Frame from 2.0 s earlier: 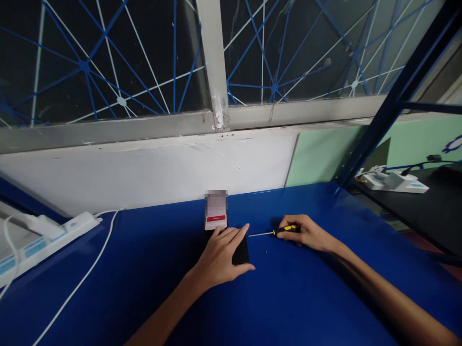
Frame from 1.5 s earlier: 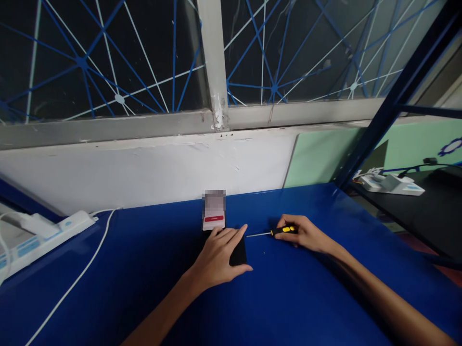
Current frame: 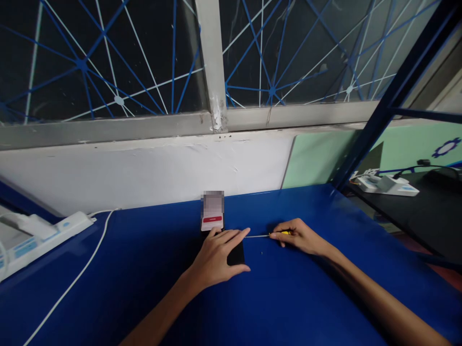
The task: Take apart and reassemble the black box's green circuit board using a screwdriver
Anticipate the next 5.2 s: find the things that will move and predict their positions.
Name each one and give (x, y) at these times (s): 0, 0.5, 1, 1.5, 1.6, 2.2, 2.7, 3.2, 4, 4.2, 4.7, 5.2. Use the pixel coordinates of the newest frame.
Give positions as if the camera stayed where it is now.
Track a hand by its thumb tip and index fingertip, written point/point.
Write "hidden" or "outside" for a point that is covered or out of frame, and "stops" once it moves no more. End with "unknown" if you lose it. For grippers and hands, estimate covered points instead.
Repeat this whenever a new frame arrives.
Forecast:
black and yellow screwdriver: (272, 235) (273, 235) (272, 235) (286, 237) (288, 236) (289, 237) (289, 238) (281, 244) (280, 240) stops
tiny silver screw: (261, 253) (261, 253) (261, 253) (261, 253) (261, 253) (261, 253) (262, 254) (253, 260) (250, 252) (252, 250) (252, 248) (250, 245)
left hand: (248, 269)/(251, 229) (249, 268)/(251, 227) (249, 268)/(251, 228) (248, 268)/(252, 229) (248, 268)/(252, 230) (247, 267)/(252, 232) (250, 270)/(252, 240) (254, 263)/(257, 258) (250, 255)/(255, 257) (250, 253)/(257, 252) (250, 264)/(256, 235) (247, 254)/(246, 221)
right hand: (273, 237)/(278, 246) (271, 243)/(273, 233) (271, 237)/(273, 241) (278, 226)/(294, 241) (280, 226)/(296, 239) (281, 227)/(293, 238) (282, 227)/(293, 238) (272, 233)/(284, 247) (273, 230)/(284, 242) (275, 231)/(283, 242) (275, 231)/(283, 240) (276, 226)/(284, 239)

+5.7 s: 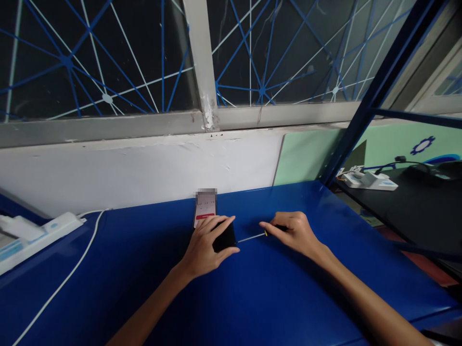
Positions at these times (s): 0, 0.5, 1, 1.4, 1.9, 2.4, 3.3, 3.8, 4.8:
black and yellow screwdriver: (266, 234) (268, 240) (267, 241) stops
left hand: (237, 248)/(237, 218) (239, 255)/(240, 224) (238, 256)/(240, 226) stops
right hand: (264, 226)/(271, 235) (268, 250)/(272, 241) (266, 253)/(270, 242) (264, 248)/(267, 244) (265, 252)/(266, 246) (264, 251)/(266, 247) (264, 244)/(271, 250) (264, 244)/(269, 250) (262, 250)/(269, 250)

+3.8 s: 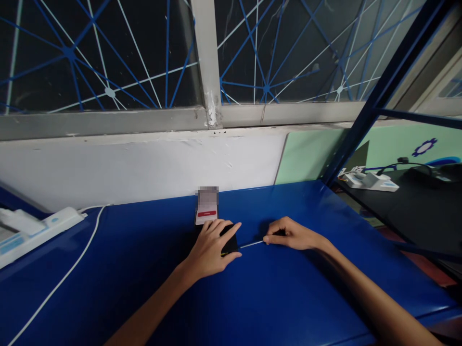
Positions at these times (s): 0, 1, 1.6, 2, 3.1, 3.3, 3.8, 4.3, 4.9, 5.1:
black and yellow screwdriver: (267, 239) (267, 242) (268, 243) (266, 242) (266, 225) (266, 226) (267, 227) (269, 229) (269, 232) (270, 232)
left hand: (240, 252)/(243, 224) (239, 253)/(243, 226) (241, 253)/(241, 222) (242, 254)/(240, 221) (241, 253)/(237, 213) (241, 253)/(239, 213) (242, 254)/(240, 215) (243, 260)/(244, 219) (244, 266)/(247, 225) (243, 266)/(246, 226)
right hand: (266, 242)/(271, 248) (264, 247)/(271, 248) (265, 251)/(271, 248) (263, 244)/(270, 250) (263, 226)/(268, 234) (263, 227)/(267, 235) (263, 228)/(265, 234) (265, 232)/(268, 232) (264, 227)/(277, 240) (263, 227)/(276, 241)

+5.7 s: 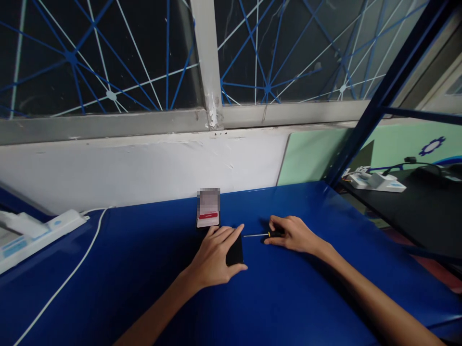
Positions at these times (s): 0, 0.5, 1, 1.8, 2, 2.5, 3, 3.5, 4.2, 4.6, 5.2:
right hand: (265, 242)/(275, 233) (268, 235)/(275, 236) (268, 232)/(272, 236) (268, 231)/(269, 234) (268, 237)/(273, 237) (267, 239)/(271, 233) (267, 241)/(274, 235) (266, 231)/(271, 235) (268, 241)/(275, 233) (268, 231)/(274, 236) (262, 229)/(269, 229)

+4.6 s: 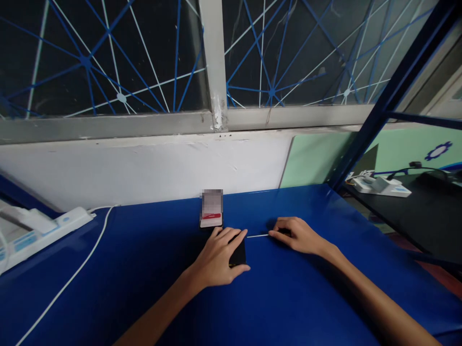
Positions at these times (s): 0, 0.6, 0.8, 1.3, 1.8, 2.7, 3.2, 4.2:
black and yellow screwdriver: (274, 234) (268, 229) (268, 227) (271, 231) (270, 232) (270, 228) (271, 228) (276, 222)
right hand: (270, 233)/(277, 238) (265, 231)/(272, 230) (265, 226)/(271, 232) (266, 238)/(271, 230) (267, 239)/(272, 231) (269, 229)/(272, 229) (269, 229)/(273, 229) (274, 222)/(279, 227)

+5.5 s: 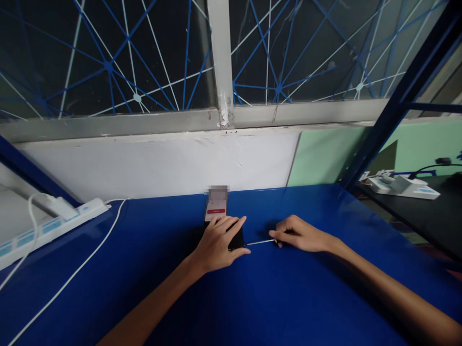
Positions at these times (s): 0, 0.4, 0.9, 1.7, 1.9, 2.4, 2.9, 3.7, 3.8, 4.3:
left hand: (251, 252)/(250, 218) (248, 251)/(248, 220) (249, 253)/(249, 220) (240, 252)/(249, 222) (241, 252)/(249, 222) (241, 251)/(250, 224) (240, 249)/(248, 247) (241, 249)/(248, 247) stops
right hand: (270, 235)/(283, 250) (272, 252)/(283, 246) (271, 248)/(282, 242) (272, 250)/(281, 243) (273, 240)/(278, 242) (272, 244)/(277, 241) (276, 247)/(280, 239) (272, 243)/(274, 239) (274, 241)/(276, 239) (276, 246)/(282, 237)

